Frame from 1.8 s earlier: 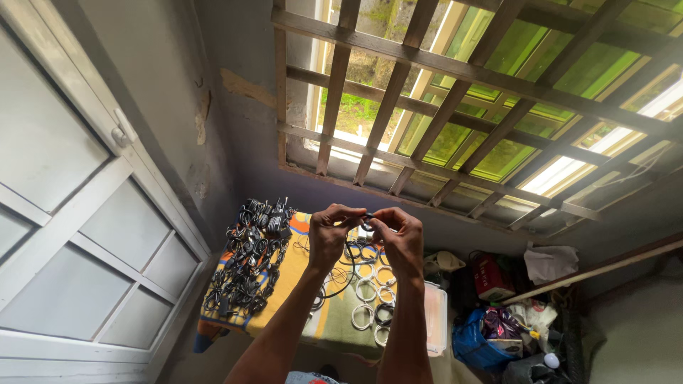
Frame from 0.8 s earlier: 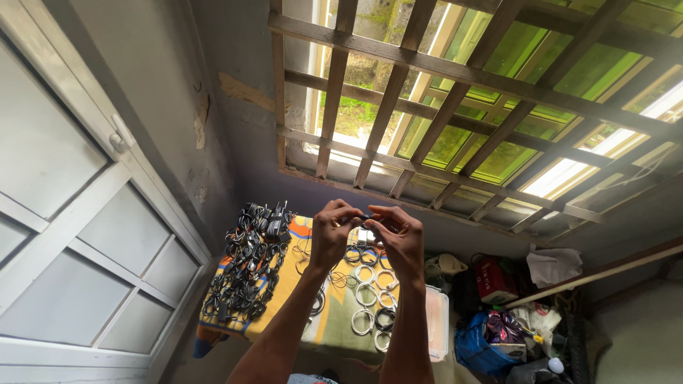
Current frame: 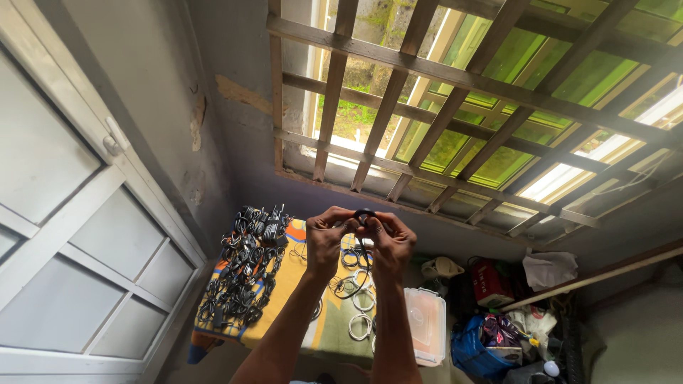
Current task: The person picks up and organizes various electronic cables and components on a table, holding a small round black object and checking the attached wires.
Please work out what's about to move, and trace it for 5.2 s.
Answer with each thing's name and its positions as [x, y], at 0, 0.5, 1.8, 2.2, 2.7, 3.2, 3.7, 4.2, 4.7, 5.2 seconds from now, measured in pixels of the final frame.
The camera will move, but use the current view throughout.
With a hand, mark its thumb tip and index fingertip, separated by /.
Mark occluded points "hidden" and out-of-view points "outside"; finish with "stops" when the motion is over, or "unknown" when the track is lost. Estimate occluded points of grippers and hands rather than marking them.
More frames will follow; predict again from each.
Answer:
left hand: [358, 220]/[361, 213] [355, 222]/[358, 218] [356, 225]/[360, 222] [355, 223]/[360, 217] [346, 215]/[350, 209] [354, 221]/[354, 215] [352, 214]/[356, 209] [345, 213]/[349, 208] [350, 217]/[355, 214] [347, 223]/[348, 219]

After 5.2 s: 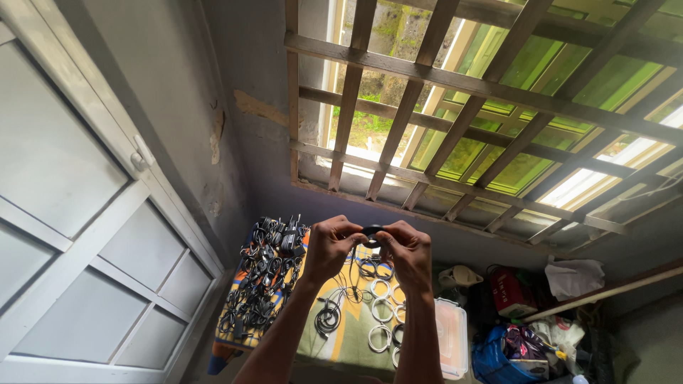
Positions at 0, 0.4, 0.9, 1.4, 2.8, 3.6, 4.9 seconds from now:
flat black cable coil: [372, 231] [373, 224] [366, 230] [359, 228] [361, 225] [358, 226] [347, 222]
left hand: [365, 235]/[366, 231] [359, 229]/[362, 222] [351, 230]/[356, 226] [347, 229]/[352, 223] [352, 231]/[355, 224] [350, 230]/[353, 227] [344, 227]/[342, 227]
right hand: [379, 233]/[376, 231] [384, 224]/[376, 221] [373, 232]/[371, 228] [365, 233]/[364, 229] [369, 234]/[366, 227] [366, 237]/[379, 227] [356, 237]/[363, 234]

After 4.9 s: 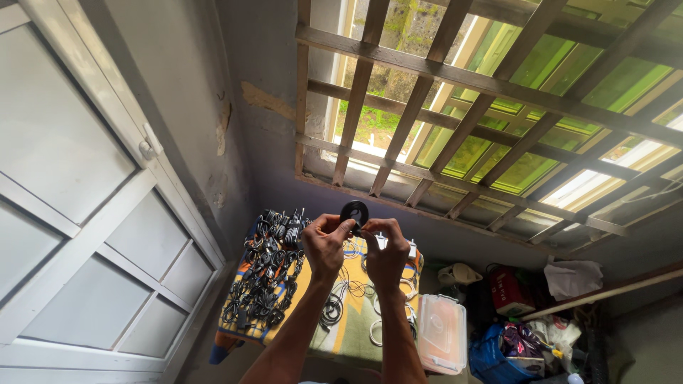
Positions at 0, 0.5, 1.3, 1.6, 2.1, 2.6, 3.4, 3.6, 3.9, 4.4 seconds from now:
flat black cable coil: [354, 214] [345, 210] [352, 210] [352, 211] [350, 212] [355, 211] [372, 223] [381, 234] [392, 255] [396, 274]
left hand: [350, 219]/[348, 220] [343, 215]/[340, 216] [351, 217]/[348, 220] [352, 217]/[348, 221] [352, 217]/[348, 222] [355, 218]/[351, 221] [368, 229]/[367, 227] [377, 240]/[377, 236] [389, 258]/[388, 255] [394, 274]/[395, 272]
right hand: [363, 230]/[370, 227] [362, 233]/[365, 241] [360, 232]/[364, 245] [359, 232]/[364, 245] [354, 235]/[363, 246] [364, 232]/[371, 238] [379, 235]/[382, 225] [390, 243]/[388, 239] [402, 262]/[400, 257] [405, 285]/[407, 279]

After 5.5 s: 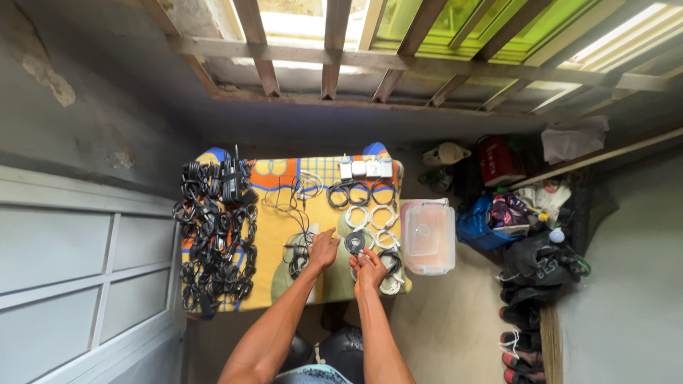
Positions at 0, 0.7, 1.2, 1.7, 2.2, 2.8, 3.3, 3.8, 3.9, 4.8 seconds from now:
flat black cable coil: [355, 243] [347, 224] [344, 218] stops
thin black earphone wire: [288, 201] [288, 201] [288, 201] [288, 201] [290, 204] [294, 209] [300, 217] [296, 220] [294, 217] [300, 210]
left hand: [340, 237]/[335, 227] [335, 230]/[338, 217] [335, 227]/[334, 215] [337, 229]/[333, 213] [290, 220]/[287, 212] [282, 236]/[290, 229] [277, 230]/[275, 223] [268, 243]/[272, 231] [264, 244]/[267, 231] [260, 242]/[269, 228]
right hand: [361, 251]/[363, 245] [350, 238]/[355, 227] [342, 236]/[353, 219] [342, 233]/[354, 216] [309, 228]/[313, 215] [295, 228]/[298, 226] [295, 254]/[292, 255] [301, 232]/[302, 220] [299, 237]/[299, 224] [309, 246]/[305, 236]

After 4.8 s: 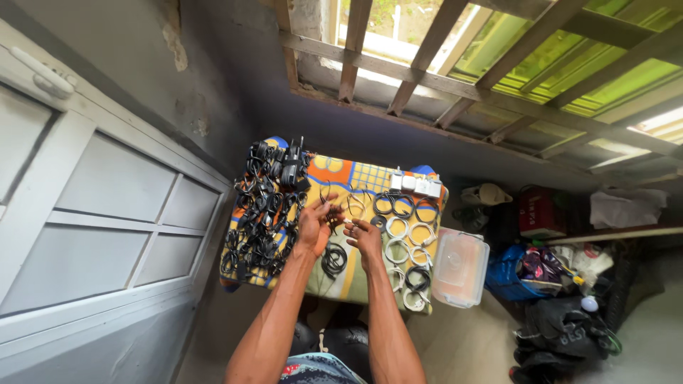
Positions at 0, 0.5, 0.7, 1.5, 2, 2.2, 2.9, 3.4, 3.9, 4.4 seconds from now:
thin black earphone wire: [339, 207] [350, 198] [356, 195] [343, 240] [353, 242] [351, 239] [361, 239] [370, 227] [367, 230] [381, 237]
left hand: [326, 203]/[335, 195] [337, 208]/[348, 193] [337, 215]/[348, 200] [303, 218]/[309, 215] [325, 252]/[337, 232] [330, 262]/[333, 225] [313, 285]/[329, 226] [348, 260]/[346, 250] [333, 250]/[331, 230] [381, 306]/[373, 241]
right hand: [354, 227]/[351, 219] [372, 244]/[366, 228] [362, 267]/[360, 237] [376, 276]/[367, 266] [375, 252]/[370, 246] [374, 256]/[372, 239] [392, 253]/[393, 234] [401, 258]/[414, 240] [400, 268]/[411, 242] [393, 277]/[405, 249]

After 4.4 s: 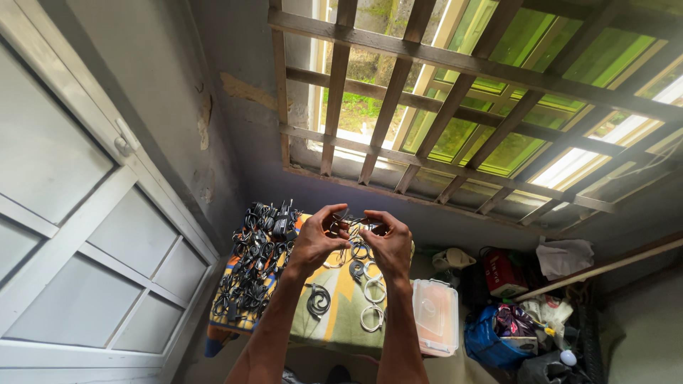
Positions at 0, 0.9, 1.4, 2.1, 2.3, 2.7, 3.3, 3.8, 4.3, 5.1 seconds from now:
thin black earphone wire: [353, 224] [350, 225] [348, 227] [350, 228] [354, 224] [362, 221] [362, 226] [350, 227] [357, 217] [347, 207]
left hand: [353, 244]/[346, 206] [354, 216]/[357, 203] [354, 218]/[351, 207] [344, 208]/[353, 228] [347, 205]/[357, 224] [368, 237]/[370, 227] [371, 237]/[371, 233] [368, 234]/[372, 225] [359, 215]/[358, 233] [349, 205]/[360, 216]
right hand: [360, 229]/[366, 211] [359, 223]/[358, 217] [345, 234]/[354, 220] [355, 217]/[364, 204] [357, 214]/[363, 199] [370, 219]/[366, 191] [365, 218]/[356, 208] [361, 220]/[354, 207] [366, 205]/[367, 190] [364, 215]/[361, 205]

